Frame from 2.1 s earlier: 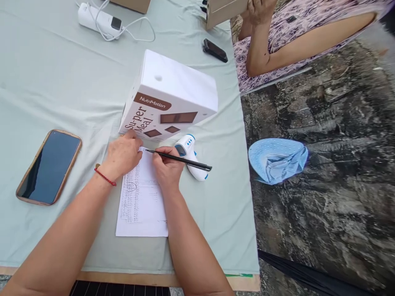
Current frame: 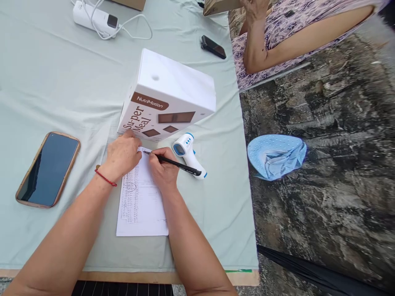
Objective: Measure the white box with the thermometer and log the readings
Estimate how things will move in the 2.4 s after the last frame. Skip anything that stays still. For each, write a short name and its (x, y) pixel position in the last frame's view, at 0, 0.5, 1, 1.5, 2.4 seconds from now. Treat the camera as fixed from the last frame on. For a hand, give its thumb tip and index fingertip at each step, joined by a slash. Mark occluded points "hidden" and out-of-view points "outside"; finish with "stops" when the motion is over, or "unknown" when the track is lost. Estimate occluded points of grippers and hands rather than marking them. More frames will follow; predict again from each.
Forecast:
black pen: (173, 163) (174, 163) (175, 163) (178, 164) (162, 177)

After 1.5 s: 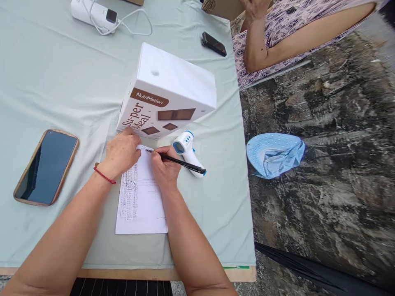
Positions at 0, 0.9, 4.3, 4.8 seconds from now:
white and blue infrared thermometer: (189, 152) (189, 152) (209, 132) (180, 160)
black pen: (177, 162) (161, 175) (127, 184) (127, 184)
right hand: (155, 153)/(154, 156) (157, 157)/(152, 153) (195, 146)/(189, 141) (153, 171)/(153, 161)

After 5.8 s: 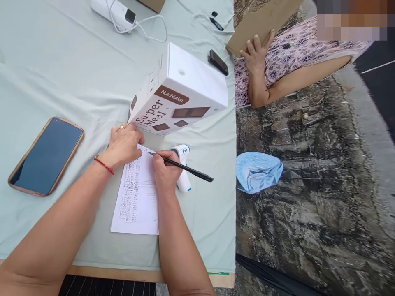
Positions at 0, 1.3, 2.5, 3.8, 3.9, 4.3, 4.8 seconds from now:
black pen: (182, 166) (174, 165) stops

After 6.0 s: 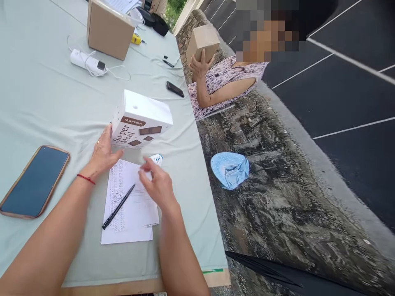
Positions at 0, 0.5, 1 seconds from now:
right hand: (141, 173)/(140, 161) (140, 160)/(158, 143) (144, 161)/(164, 142)

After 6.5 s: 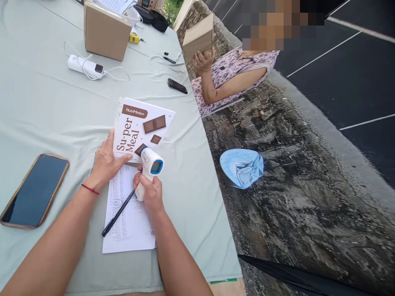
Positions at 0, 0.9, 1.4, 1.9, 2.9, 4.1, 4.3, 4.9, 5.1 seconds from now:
white and blue infrared thermometer: hidden (146, 171) (157, 168) (164, 174) stops
black pen: (119, 212) (119, 212) (119, 212) (119, 212) (123, 202) (155, 181) (152, 181) stops

